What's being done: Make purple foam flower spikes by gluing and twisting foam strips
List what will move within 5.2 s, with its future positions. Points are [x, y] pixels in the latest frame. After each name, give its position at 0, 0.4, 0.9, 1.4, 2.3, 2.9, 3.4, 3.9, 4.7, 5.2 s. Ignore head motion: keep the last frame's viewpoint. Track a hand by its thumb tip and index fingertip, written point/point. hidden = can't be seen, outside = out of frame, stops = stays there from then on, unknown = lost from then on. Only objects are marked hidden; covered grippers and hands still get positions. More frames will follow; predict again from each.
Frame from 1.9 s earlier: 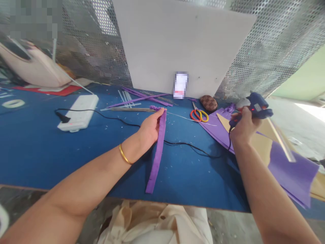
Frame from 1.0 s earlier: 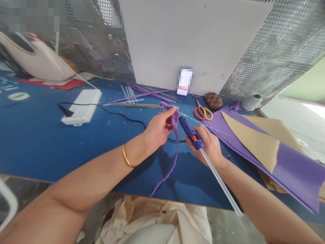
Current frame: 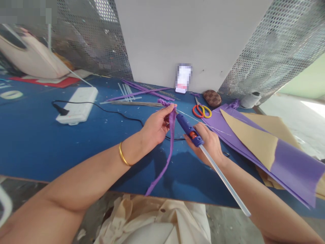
purple foam strip flower spike on wire stem: [172, 123] [171, 122] [170, 122] [168, 122] [166, 122] [165, 122] [165, 121] [162, 122] [183, 135] [192, 144]
blue hot glue gun: [190, 130] [190, 131] [189, 133] [188, 133] [186, 136] [185, 137] [184, 138] [186, 134] [193, 124] [193, 124]
left hand: [176, 105]/[175, 106] [175, 104]/[175, 106] [173, 103]/[173, 104] [171, 102]/[172, 103] [169, 100]/[171, 103] [168, 99]/[170, 102] [168, 99]/[169, 102] [168, 97]/[168, 103] [193, 123]/[192, 124] [202, 138]/[201, 136]
right hand: [185, 136]/[192, 136] [185, 136]/[192, 136] [184, 137]/[191, 138] [184, 139]/[191, 140] [184, 141]/[191, 142] [184, 143]/[190, 143] [184, 143]/[190, 144] [188, 138]/[191, 138] [199, 123]/[194, 119] [199, 132]/[193, 126]

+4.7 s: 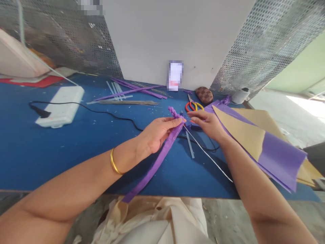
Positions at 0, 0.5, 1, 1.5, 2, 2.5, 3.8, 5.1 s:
purple foam strip flower spike on wire stem: [175, 132] [184, 141] [189, 143] [190, 145] [184, 144] [183, 142] [190, 138] [184, 142]
left hand: [184, 120]/[184, 121] [194, 135]/[193, 133] [196, 139]/[197, 137] [194, 142]/[195, 141] [191, 140]/[190, 141] [193, 139]/[190, 137] [192, 135]/[193, 136] [192, 141]/[190, 139]
right hand: [191, 120]/[187, 116] [190, 128]/[185, 122] [194, 131]/[189, 127] [195, 133]/[189, 132] [184, 133]/[191, 131] [183, 128]/[186, 128] [193, 129]/[190, 127] [185, 135]/[190, 131]

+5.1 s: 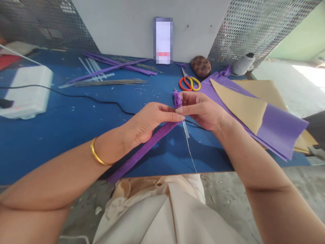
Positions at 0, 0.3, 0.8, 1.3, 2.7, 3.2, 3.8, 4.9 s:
purple foam strip flower spike on wire stem: [176, 121] [175, 120] [176, 119] [182, 116] [177, 115] [179, 116] [184, 115] [177, 113]
left hand: [184, 119]/[183, 117] [186, 114]/[184, 112] [184, 114]/[183, 111] [186, 112]/[185, 115] [185, 111]/[184, 110] [188, 113]/[186, 112] [184, 113]/[183, 117] [187, 113]/[182, 114]
right hand: [176, 112]/[182, 107] [180, 96]/[178, 105] [184, 110]/[174, 99] [188, 105]/[181, 101] [183, 104]/[172, 96] [183, 104]/[180, 101] [187, 101]/[185, 101] [176, 102]/[181, 103]

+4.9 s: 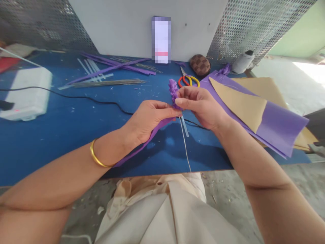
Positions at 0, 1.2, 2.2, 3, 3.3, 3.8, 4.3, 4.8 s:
purple foam strip flower spike on wire stem: [175, 113] [180, 110] [160, 96] [162, 99] [163, 95] stops
left hand: [185, 112]/[181, 113] [172, 93]/[166, 110] [172, 88]/[171, 85] [173, 89]/[172, 91] [164, 76]/[171, 84] [153, 77]/[152, 87] [158, 83]/[154, 86] [152, 81]/[147, 77]
right hand: [174, 101]/[179, 102] [182, 93]/[183, 94] [171, 100]/[172, 107] [172, 101]/[172, 109] [174, 100]/[172, 106] stops

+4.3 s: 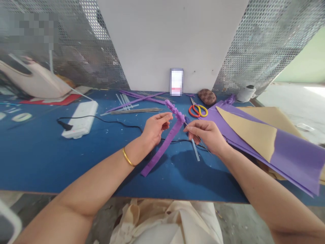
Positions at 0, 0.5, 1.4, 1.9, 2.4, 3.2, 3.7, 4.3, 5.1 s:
purple foam strip flower spike on wire stem: [179, 123] [179, 122] [178, 123] [178, 123] [178, 123] [178, 123] [177, 126] [177, 128] [167, 124]
left hand: [175, 115]/[171, 116] [170, 113]/[167, 110] [166, 105]/[166, 119] [171, 112]/[169, 115] [170, 116]/[165, 107] [170, 108]/[172, 110] [175, 112]/[173, 114] [185, 121]/[185, 119] [173, 110]/[175, 115]
right hand: [187, 128]/[186, 132] [187, 127]/[185, 131] [186, 127]/[184, 129] [186, 127]/[184, 129] [187, 128]/[185, 129] [187, 128]/[185, 130] [186, 130]/[184, 132] [187, 128]/[185, 132] [203, 131]/[195, 125]

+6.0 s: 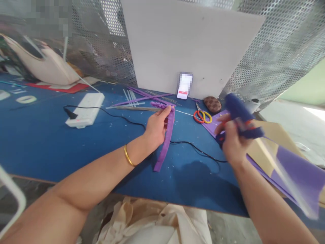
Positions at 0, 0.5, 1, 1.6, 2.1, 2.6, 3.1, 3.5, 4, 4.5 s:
blue hot glue gun: [241, 117] [197, 135] [197, 133] [196, 133] [196, 134] [195, 135] [195, 136] [194, 137] [193, 138] [192, 139]
right hand: [226, 122]/[222, 122] [187, 142]/[192, 143] [188, 141]/[193, 143] [188, 140]/[196, 144] [187, 142]/[198, 145] [187, 142]/[198, 147] [187, 143]/[199, 147] [186, 143]/[199, 148] [185, 144]/[199, 148] [184, 145]/[198, 150]

